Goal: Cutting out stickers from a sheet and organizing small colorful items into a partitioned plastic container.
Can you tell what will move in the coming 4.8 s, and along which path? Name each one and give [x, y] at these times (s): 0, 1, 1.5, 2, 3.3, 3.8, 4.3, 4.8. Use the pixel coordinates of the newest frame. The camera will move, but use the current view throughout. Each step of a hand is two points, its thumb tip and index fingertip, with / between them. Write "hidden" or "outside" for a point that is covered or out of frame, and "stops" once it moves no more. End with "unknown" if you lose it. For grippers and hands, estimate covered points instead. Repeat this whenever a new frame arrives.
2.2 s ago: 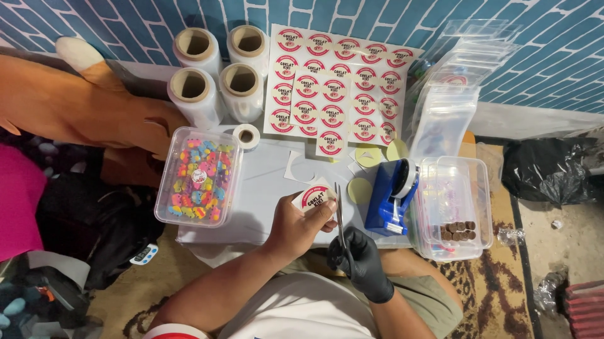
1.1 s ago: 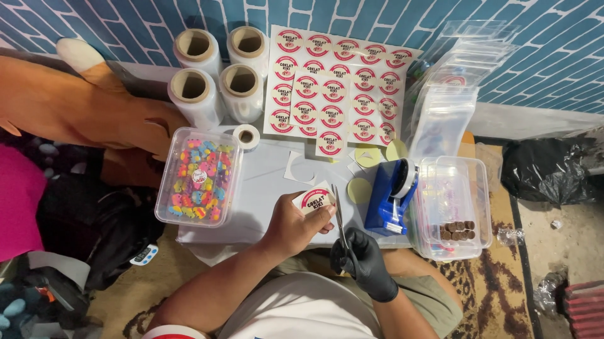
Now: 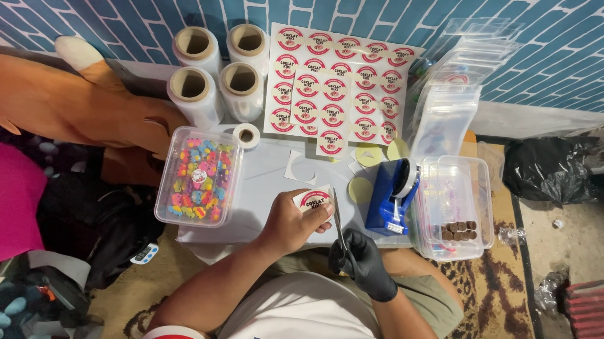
left hand: [331, 207]/[331, 209] [332, 210]/[327, 218] [334, 226]/[337, 213] [333, 210]/[334, 223] [333, 213]/[336, 223] [332, 216]/[337, 224] [333, 216]/[336, 227] [328, 220]/[326, 235]
right hand: [337, 261]/[343, 255] [341, 262]/[346, 256] [342, 255]/[349, 250] [335, 265]/[341, 255] [342, 262]/[340, 256] [344, 263]/[341, 259] [345, 263]/[345, 259] [347, 268]/[347, 258]

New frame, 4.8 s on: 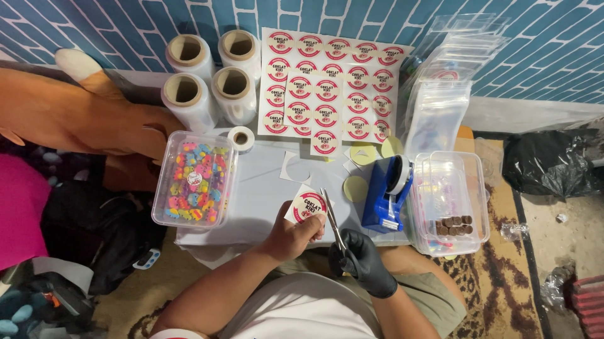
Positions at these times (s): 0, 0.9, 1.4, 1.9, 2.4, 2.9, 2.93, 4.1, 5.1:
left hand: [320, 218]/[319, 232] [326, 218]/[325, 229] [325, 220]/[321, 229] [329, 215]/[325, 215] [327, 206]/[327, 216] [326, 206]/[328, 215] [327, 207]/[328, 216] [328, 214]/[329, 219] [329, 215]/[327, 221]

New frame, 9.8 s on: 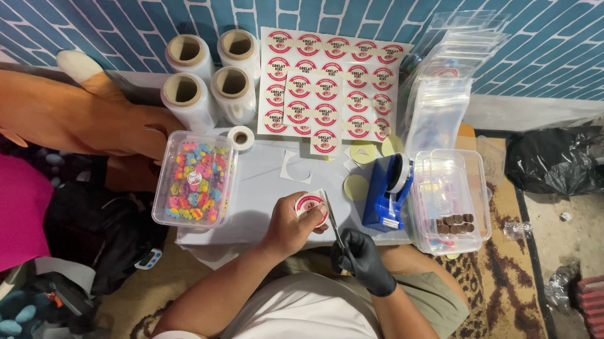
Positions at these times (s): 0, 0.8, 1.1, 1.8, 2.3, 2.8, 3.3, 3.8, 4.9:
left hand: [323, 209]/[325, 213] [326, 212]/[323, 219] [327, 217]/[318, 227] [326, 220]/[316, 229] [325, 215]/[329, 215] [329, 210]/[329, 215] [330, 212]/[329, 218] [330, 214]/[329, 218] [326, 225]/[326, 228]
right hand: [339, 261]/[345, 254] [342, 262]/[346, 255] [342, 263]/[348, 255] [341, 266]/[349, 256] [341, 260]/[346, 253] [342, 261]/[343, 254] [339, 260]/[344, 254] [340, 262]/[347, 255] [341, 273]/[349, 261]

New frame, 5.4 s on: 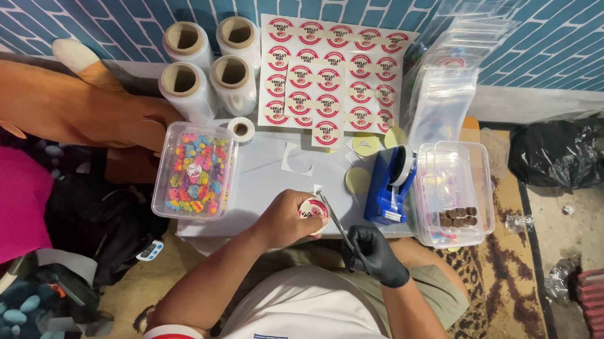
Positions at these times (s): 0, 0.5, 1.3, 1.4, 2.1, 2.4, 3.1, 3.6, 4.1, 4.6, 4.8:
round red and white sticker: [312, 212] [311, 213] [299, 187] [289, 183] [289, 187] [288, 190] [290, 193] [303, 199] [303, 197] stops
black-handled scissors: [339, 226] [338, 227] [342, 213] [338, 216] [332, 192] [333, 178] [343, 174] stops
left hand: [323, 220]/[324, 221] [318, 223]/[320, 224] [308, 188]/[304, 198] [299, 177]/[297, 194] [289, 182]/[277, 202] [285, 183]/[278, 203] [287, 185]/[281, 204] [296, 195]/[283, 217] [292, 194]/[285, 213] [289, 183]/[286, 200] [283, 179]/[289, 198]
right hand: [344, 268]/[352, 255] [340, 266]/[351, 256] [334, 240]/[349, 238] [331, 238]/[346, 240] [323, 216]/[333, 215] [328, 201]/[328, 195] [305, 207]/[312, 187] [319, 183]/[313, 196] [313, 169]/[303, 184] [311, 190]/[308, 208] [313, 191]/[309, 206]

